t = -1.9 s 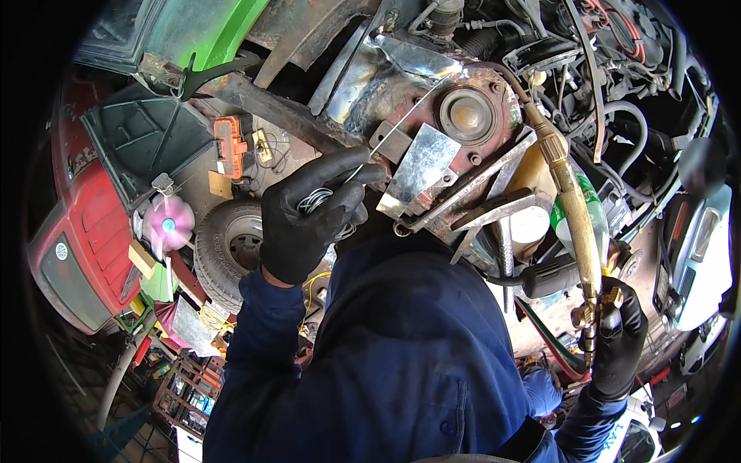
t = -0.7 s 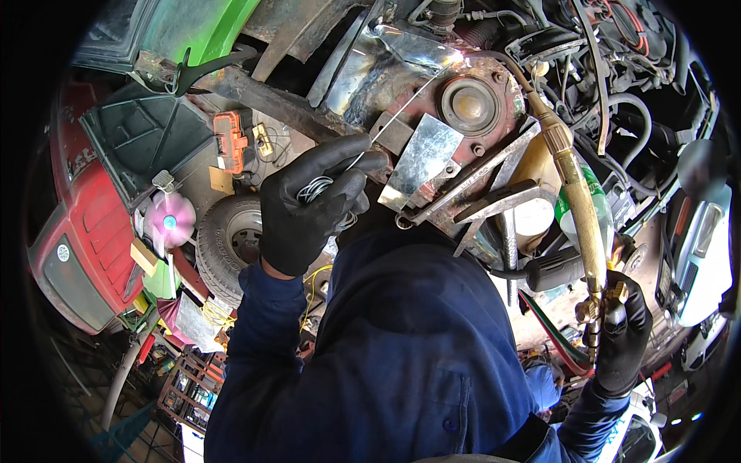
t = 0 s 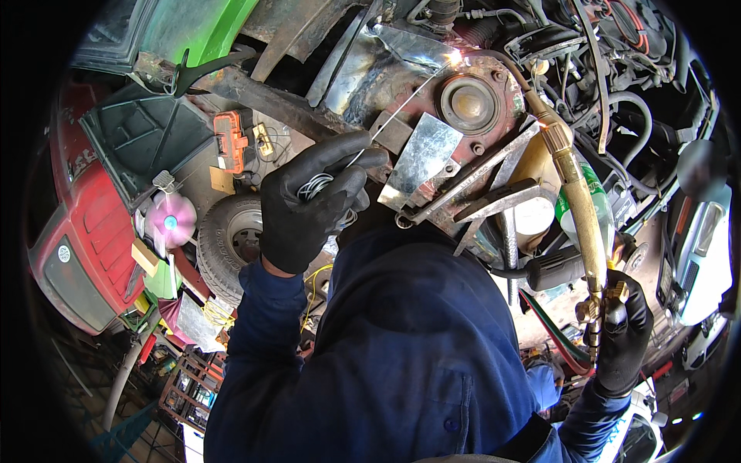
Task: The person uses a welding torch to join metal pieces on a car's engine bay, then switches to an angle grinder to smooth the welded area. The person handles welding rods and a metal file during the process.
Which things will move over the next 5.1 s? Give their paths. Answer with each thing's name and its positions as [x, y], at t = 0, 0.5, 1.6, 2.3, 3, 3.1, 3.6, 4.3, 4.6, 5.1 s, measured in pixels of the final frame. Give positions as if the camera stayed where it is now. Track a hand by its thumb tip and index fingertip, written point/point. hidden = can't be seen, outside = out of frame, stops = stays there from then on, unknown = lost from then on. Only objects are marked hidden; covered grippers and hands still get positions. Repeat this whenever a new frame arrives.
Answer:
brass gas welding torch: [577, 197] [578, 196] [578, 199] [589, 214] [596, 206] [591, 197] [577, 196] [584, 197] stops
coiled welding filler wire: [342, 171] [342, 171] [340, 175] [337, 225] [331, 194] [334, 185] [341, 178] [329, 190] [331, 195] [334, 188]
left hand: [355, 172]/[360, 136] [356, 171]/[360, 136] [353, 178]/[358, 139] [338, 243]/[345, 199] [336, 201]/[343, 158] [341, 190]/[347, 149] [350, 182]/[355, 146] [335, 196]/[342, 155] [340, 197]/[344, 159] [343, 191]/[347, 153]
right hand: [621, 303]/[604, 277] [622, 296]/[606, 274] [621, 307]/[606, 282] [608, 361]/[591, 321] [626, 329]/[609, 303] [626, 319]/[608, 293] [622, 309]/[605, 282] [625, 331]/[603, 302] stops

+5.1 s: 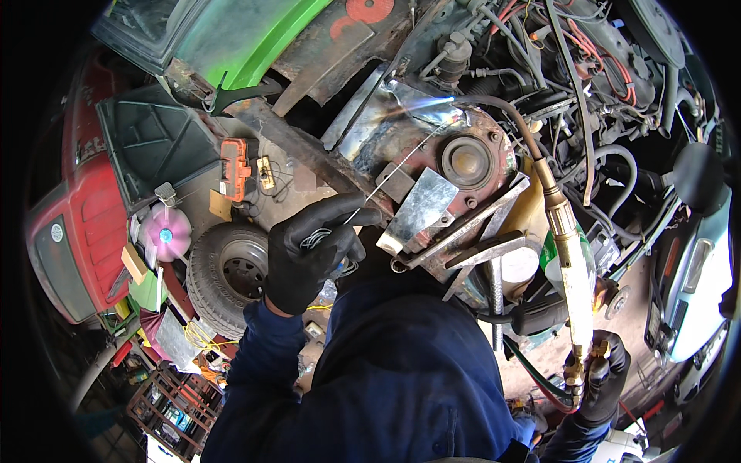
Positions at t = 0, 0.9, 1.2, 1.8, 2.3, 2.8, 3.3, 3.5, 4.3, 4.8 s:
brass gas welding torch: [567, 248] [556, 249] stops
left hand: [348, 231]/[354, 196] [354, 221]/[362, 193] [355, 222]/[365, 188] [355, 220]/[364, 188] stops
right hand: [603, 364]/[584, 341] [594, 338]/[579, 322] stops

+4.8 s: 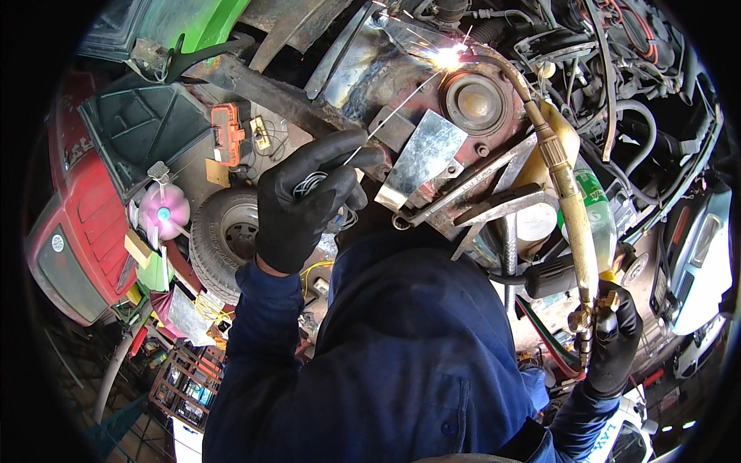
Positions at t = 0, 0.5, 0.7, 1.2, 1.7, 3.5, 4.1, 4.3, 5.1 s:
brass gas welding torch: [571, 205] [570, 206] [576, 207] [472, 270] [247, 327] [243, 202] [247, 208] [250, 213] [254, 211]
coiled welding filler wire: [336, 170] [337, 170] [325, 178] [334, 327] [259, 290] [249, 231] [258, 236] [262, 240] [266, 238]
metal body hammer: [509, 229] [509, 229] [509, 229] [509, 229] [509, 229] [590, 263] [563, 90] [533, 76] [515, 65]
left hand: [346, 171]/[357, 136] [347, 172]/[355, 136] [334, 183]/[344, 138] [343, 356]/[356, 280] [232, 335]/[264, 279] [226, 202]/[224, 185] [240, 218]/[222, 203] [241, 221]/[225, 207] [247, 215]/[242, 200]
right hand: [608, 311]/[597, 285] [608, 313]/[595, 289] [612, 333]/[596, 302] [535, 407]/[546, 347] [341, 390]/[331, 348] [585, 276]/[599, 248] [576, 149]/[576, 114] [547, 122]/[548, 67] [535, 113]/[523, 50]

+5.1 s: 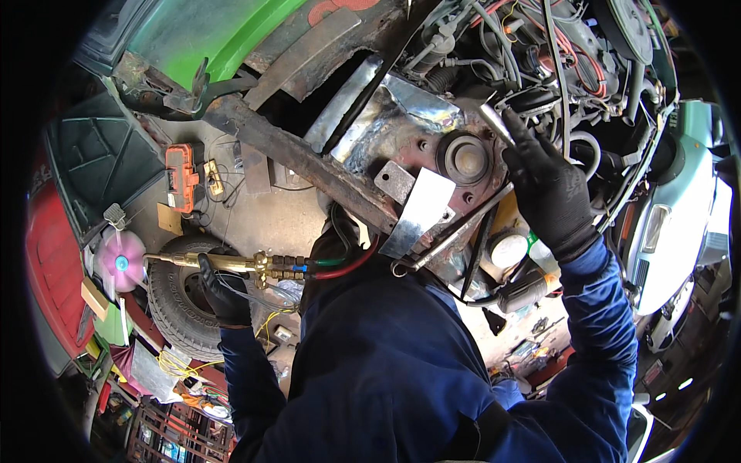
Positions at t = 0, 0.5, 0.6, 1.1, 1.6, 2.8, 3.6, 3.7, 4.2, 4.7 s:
brass gas welding torch: [226, 263] [226, 263] [228, 263] [229, 265] [229, 265] [202, 241] [199, 343] [217, 383] [434, 371] [506, 319]
coiled welding filler wire: [241, 291] [240, 292] [241, 291] [244, 292] [244, 292] [214, 274] [209, 356] [203, 360] [372, 425] [313, 253]
metal body hammer: [499, 126] [488, 137] [475, 141] [487, 129] [486, 140] [478, 230] [475, 244] stops
left hand: [219, 267]/[212, 251] [225, 269]/[211, 254] [224, 268]/[214, 254] [209, 265]/[226, 254] [210, 265]/[229, 254] [177, 236]/[199, 228] [186, 352]/[195, 321] [203, 399]/[208, 357] [456, 418]/[439, 389] [352, 280]/[382, 239]
right hand: [511, 164]/[507, 113] [501, 174]/[492, 122] [495, 175]/[484, 121] [501, 165]/[484, 108] [506, 169]/[492, 120] [476, 258]/[491, 235] [326, 378]/[337, 339] [323, 395]/[338, 356] [397, 444]/[430, 369] [444, 432]/[448, 380]

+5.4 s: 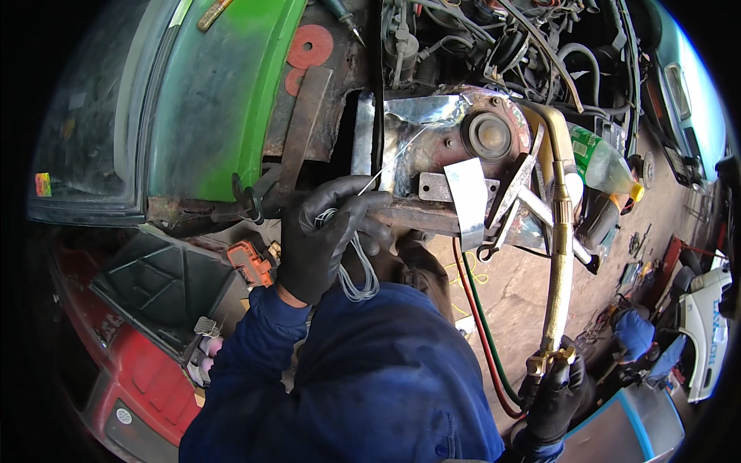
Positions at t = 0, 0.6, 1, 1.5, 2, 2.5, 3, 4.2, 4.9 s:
brass gas welding torch: [563, 237] [517, 242] [516, 239] [515, 238] stops
right hand: [567, 358]/[552, 342] [540, 349]/[529, 334] [537, 347]/[533, 331] stops

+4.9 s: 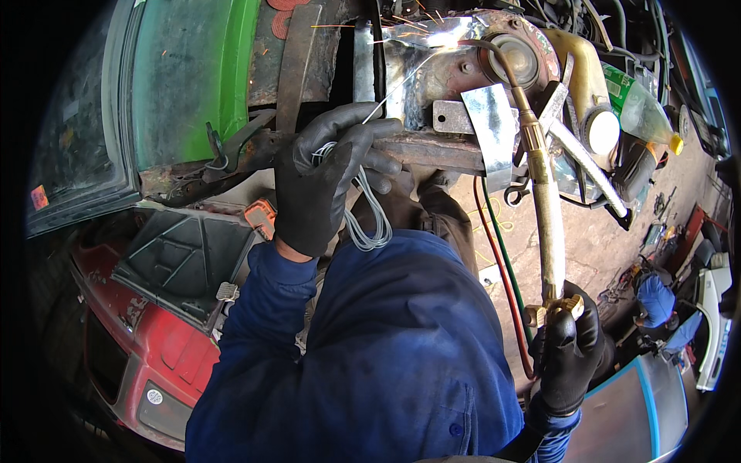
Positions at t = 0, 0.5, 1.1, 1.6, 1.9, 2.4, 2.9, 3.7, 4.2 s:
brass gas welding torch: [541, 179] [541, 181] [674, 196] [662, 192] [660, 193] [669, 192] [685, 173] [649, 106] [620, 148]
coiled welding filler wire: [338, 149] [336, 150] [333, 153] [341, 148] [348, 145] [352, 143] [392, 168] [452, 173] [555, 244]
left hand: [356, 125]/[369, 107] [354, 125]/[367, 108] [351, 128]/[368, 106] [359, 126]/[375, 102] [367, 125]/[380, 102] [376, 124]/[387, 99] [417, 146]/[411, 109] [474, 149]/[454, 117] [586, 245]/[561, 171]
right hand: [566, 312]/[559, 291] [569, 315]/[561, 293] [648, 338]/[637, 312] [643, 338]/[628, 314] [642, 337]/[630, 312] [654, 341]/[643, 317] [687, 302]/[672, 279] [713, 226]/[688, 202] [701, 287]/[665, 236]

